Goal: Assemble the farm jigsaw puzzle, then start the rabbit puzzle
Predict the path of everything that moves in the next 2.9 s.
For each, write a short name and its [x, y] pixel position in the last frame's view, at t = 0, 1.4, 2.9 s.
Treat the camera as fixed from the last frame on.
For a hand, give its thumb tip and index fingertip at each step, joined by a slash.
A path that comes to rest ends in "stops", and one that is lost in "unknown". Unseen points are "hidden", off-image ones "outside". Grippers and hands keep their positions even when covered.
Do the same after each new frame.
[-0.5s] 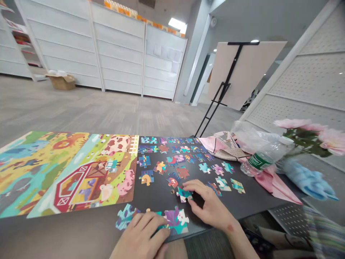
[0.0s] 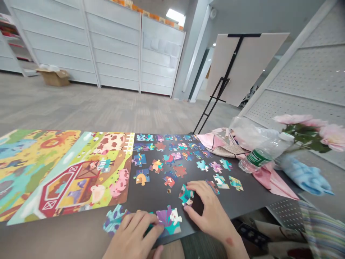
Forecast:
teal puzzle piece with dark spots: [187, 195] [156, 197] [156, 197]
left hand: [154, 234]/[163, 229] [158, 242]/[161, 247] [151, 235]/[151, 251]
right hand: [190, 202]/[187, 191] [177, 186]/[171, 187] [180, 191]/[172, 189]

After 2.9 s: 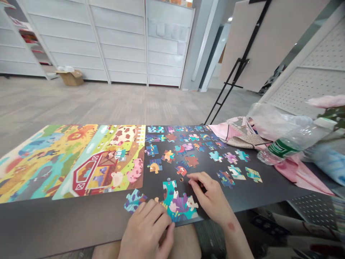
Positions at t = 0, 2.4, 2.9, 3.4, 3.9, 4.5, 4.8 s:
white rabbit body puzzle piece: [236, 173] [236, 173] [235, 172] [244, 183] [205, 205] [199, 202] [201, 200]
right hand: [193, 180]/[185, 178] [194, 187]/[187, 185] [243, 175]/[239, 173] [249, 202]/[244, 190] [217, 218]/[206, 213] [208, 217]/[197, 209] [246, 192]/[238, 189]

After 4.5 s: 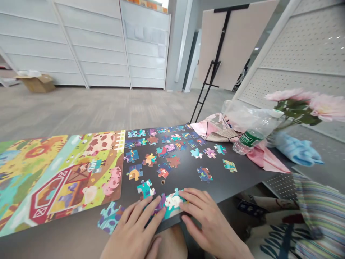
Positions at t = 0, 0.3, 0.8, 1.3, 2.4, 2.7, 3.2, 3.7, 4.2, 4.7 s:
yellow-green leafy puzzle piece: [230, 165] [230, 165] [230, 165] [227, 180] [190, 194] [191, 195] [193, 191] stops
blue and purple spotted puzzle piece: [111, 217] [111, 217] [111, 217] [111, 217] [111, 217] [111, 217] [111, 217] [111, 216] [123, 222] [123, 220]
left hand: [156, 224]/[166, 209] [176, 227]/[178, 209] [176, 231]/[177, 210] [178, 226]/[178, 212] [176, 228]/[178, 211] [175, 228]/[179, 212] [178, 218]/[182, 209] [112, 228]/[118, 212] [111, 230]/[122, 215] [107, 237]/[128, 210]
right hand: [188, 215]/[178, 209] [222, 183]/[215, 182] [224, 182]/[218, 180] [229, 182]/[229, 178] [193, 186]/[192, 188] [191, 190]/[193, 189] [187, 188]/[192, 181] [181, 206]/[175, 196] [197, 184]/[195, 178] [196, 182]/[195, 178]

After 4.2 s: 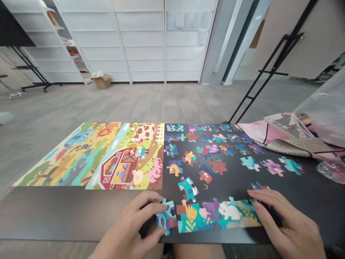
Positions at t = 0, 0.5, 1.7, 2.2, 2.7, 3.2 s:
rabbit head puzzle piece: [226, 214] [226, 214] [226, 214] [226, 214] [226, 214] [238, 219]
yellow-green leafy puzzle piece: [250, 214] [250, 214] [250, 214] [250, 214] [250, 214] [259, 218]
blue and purple spotted puzzle piece: [167, 217] [166, 215] [172, 218] [174, 216] [176, 217] [178, 219]
joined puzzle pieces with yellow flower: [197, 217] [197, 217] [197, 217] [197, 217] [197, 217] [216, 236]
left hand: [155, 220]/[166, 210] [152, 224]/[172, 207] [165, 227]/[175, 221] [166, 224]/[178, 223] [156, 216]/[166, 210] [162, 215]/[166, 217]
right hand: [255, 205]/[250, 197] [253, 203]/[249, 195] [249, 199]/[245, 194] [250, 200]/[246, 195] [249, 200]/[244, 194] [236, 210]/[236, 206]

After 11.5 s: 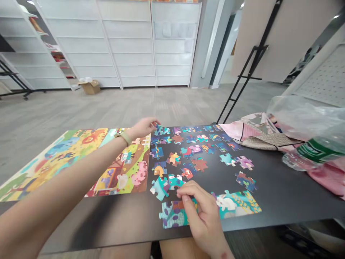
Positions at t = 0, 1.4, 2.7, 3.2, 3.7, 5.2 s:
light turquoise puzzle piece: [160, 188] [253, 172] [214, 182] [209, 185] [203, 188] [212, 194]
blue foliage puzzle piece: [158, 130] [154, 224] [131, 213] stops
left hand: [158, 120]/[159, 125] [149, 236]/[159, 226] unknown
right hand: [185, 195]/[177, 199] [256, 172]/[263, 166] [219, 181]/[219, 172] [214, 185]/[215, 178] [207, 188]/[206, 185] [230, 175]/[225, 172]

